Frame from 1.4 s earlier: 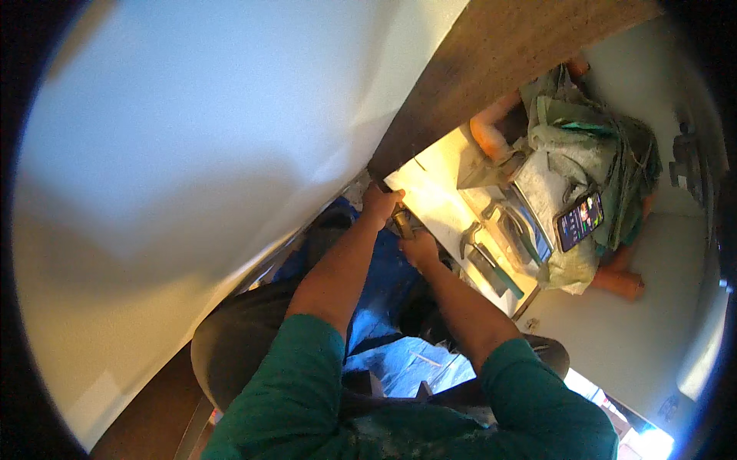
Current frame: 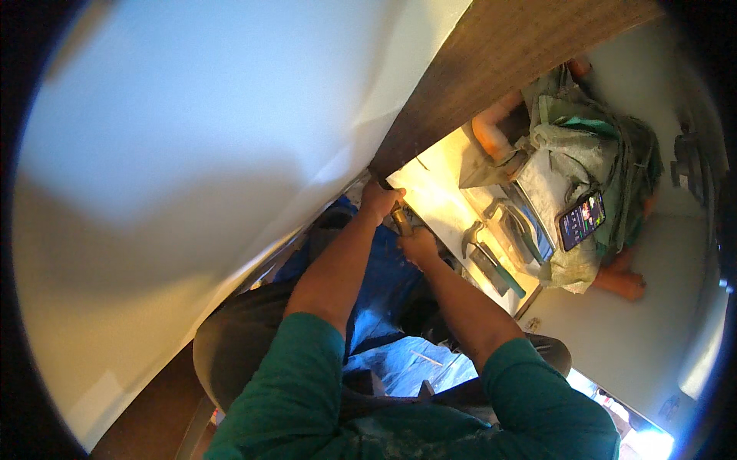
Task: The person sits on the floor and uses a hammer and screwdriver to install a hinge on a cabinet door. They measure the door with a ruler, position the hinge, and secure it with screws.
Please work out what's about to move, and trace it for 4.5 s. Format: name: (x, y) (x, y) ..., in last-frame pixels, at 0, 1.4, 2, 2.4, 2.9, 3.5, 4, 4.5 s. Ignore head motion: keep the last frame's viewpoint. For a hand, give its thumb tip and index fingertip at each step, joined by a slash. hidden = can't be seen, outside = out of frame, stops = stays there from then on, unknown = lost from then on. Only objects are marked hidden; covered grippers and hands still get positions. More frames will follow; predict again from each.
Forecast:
wooden-handled chisel knife with brass collar: (401, 219) (401, 216) (405, 216) (409, 216) (406, 218) (451, 290) stops
left hand: (403, 192)/(397, 182) (388, 184)/(384, 179) (385, 182)/(384, 183) (388, 185)/(386, 181) (385, 189)/(383, 187) (374, 172)/(376, 168) (374, 172)/(373, 170) (370, 187)/(370, 187)
right hand: (399, 243)/(408, 245) (409, 232)/(412, 240) (426, 236)/(422, 234) (426, 234)/(423, 231) (422, 242)/(420, 240) (466, 332)/(464, 324) stops

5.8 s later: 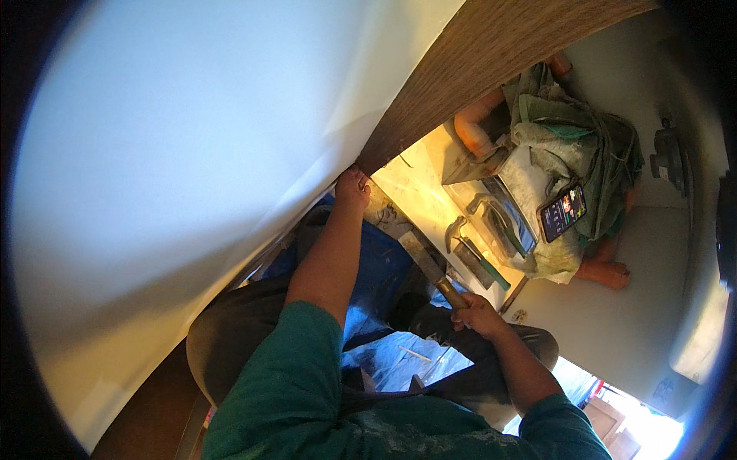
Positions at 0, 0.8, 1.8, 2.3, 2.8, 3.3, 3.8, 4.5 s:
wooden-handled chisel knife with brass collar: (439, 279) (440, 279) (442, 276) (442, 276) (441, 276) (439, 273) (443, 264) (447, 267)
left hand: (356, 167)/(354, 172) (361, 170)/(366, 172) (367, 181)/(368, 178) (358, 171)/(356, 169) (357, 167)/(354, 169) (353, 167)/(352, 171) (368, 197)/(370, 198) (437, 268)/(441, 267)
right hand: (454, 318)/(455, 310) (454, 317)/(455, 309) (455, 314)/(457, 308) (455, 314)/(457, 308) (454, 314)/(456, 307) (454, 311)/(455, 305) (453, 306)/(453, 299) (451, 298)/(447, 294)

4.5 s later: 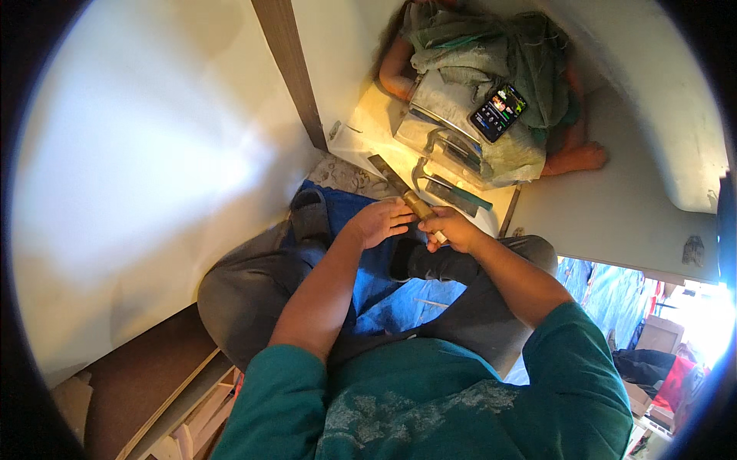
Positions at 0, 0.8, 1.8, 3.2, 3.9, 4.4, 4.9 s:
wooden-handled chisel knife with brass collar: (409, 198) (324, 190) (317, 187) (318, 188) (318, 188) (314, 189) (309, 192)
claw hammer with green grip: (447, 186) (446, 184) (452, 184) (449, 184) (452, 186) (452, 185) (414, 233)
left hand: (400, 202)/(410, 202) (331, 204)/(323, 201) (320, 201)/(312, 199) (321, 197)/(314, 197) (324, 201)/(316, 200) (321, 199)/(315, 200) (317, 199)/(310, 199)
right hand: (421, 224)/(421, 224) (445, 201)/(453, 196) (461, 199)/(467, 186) (457, 198)/(467, 187) (463, 199)/(470, 193) (469, 200)/(473, 194) (436, 253)/(440, 248)

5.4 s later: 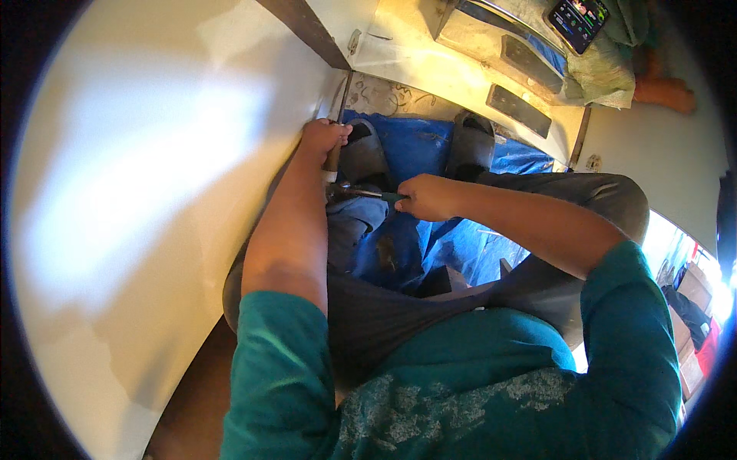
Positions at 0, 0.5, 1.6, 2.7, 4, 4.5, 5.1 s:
wooden-handled chisel knife with brass collar: (339, 124) (340, 126) (341, 124) (341, 123) (373, 117) (419, 131) (437, 144)
claw hammer with green grip: (374, 195) (361, 196) (364, 186) (360, 195) (521, 129) (487, 84) (475, 86)
left hand: (350, 129)/(343, 130) (354, 131)/(343, 132) (352, 130)/(343, 132) (351, 130)/(343, 130) (382, 139)/(367, 134) (434, 134)/(428, 144) (425, 121)/(432, 121)
right hand: (397, 206)/(409, 204) (375, 202)/(389, 206) (384, 200)/(394, 197) (384, 206)/(391, 199) (549, 159)/(557, 149) (518, 104)/(523, 94) (435, 155)/(434, 152)

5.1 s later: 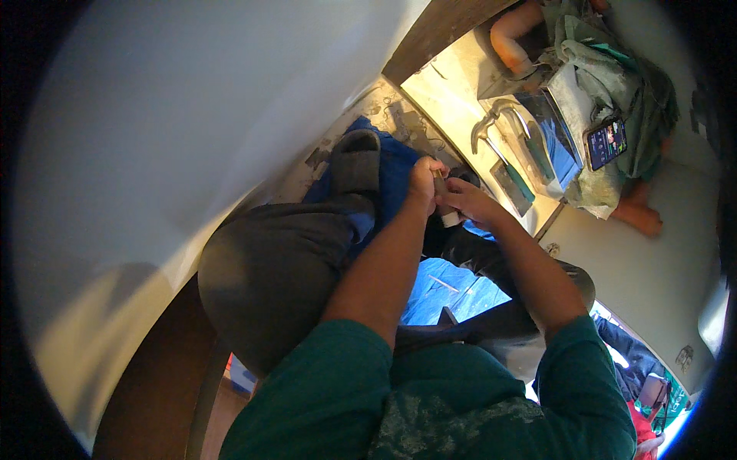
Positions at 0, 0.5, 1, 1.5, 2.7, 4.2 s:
wooden-handled chisel knife with brass collar: (440, 186) (422, 136) (422, 134) (424, 134) (450, 159) (588, 262)
left hand: (436, 163)/(441, 165) (427, 134)/(422, 142) (424, 130)/(423, 138) (432, 132)/(429, 138) (395, 117)/(391, 112) (388, 101)/(384, 97)
right hand: (438, 196)/(434, 193) (430, 174)/(434, 168) (428, 166)/(432, 163) (431, 164)/(436, 162) (459, 188)/(463, 174) (589, 286)/(601, 272)

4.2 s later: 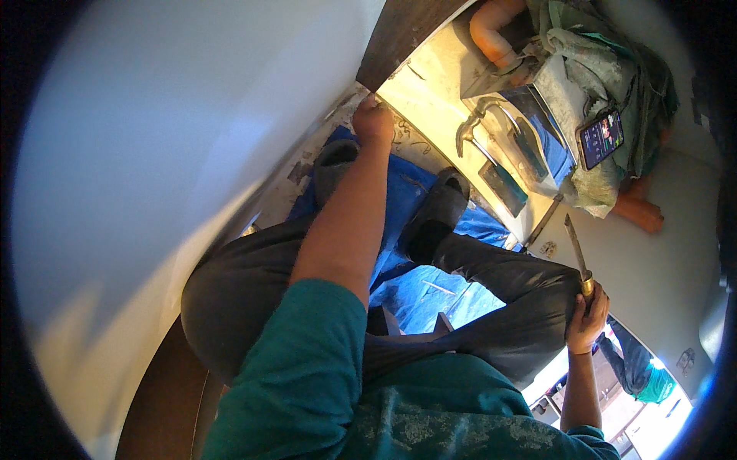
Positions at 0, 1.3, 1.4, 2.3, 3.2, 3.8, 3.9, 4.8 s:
wooden-handled chisel knife with brass collar: (584, 271) (582, 277) (582, 278) (580, 272) (590, 286) (591, 291) (589, 298) (576, 149)
left hand: (378, 105)/(374, 100) (438, 94)/(436, 90) (444, 102)/(442, 97) (408, 163)/(404, 139) (439, 299)/(456, 291) (435, 283)/(434, 273) (445, 296)/(444, 286) (508, 246)/(486, 237)
right hand: (584, 297)/(597, 282) (582, 301)/(595, 287) (582, 301)/(595, 287) (582, 302)/(598, 289) (583, 310)/(603, 298) (578, 311)/(599, 299) (574, 316)/(594, 304) (571, 196)/(566, 186)

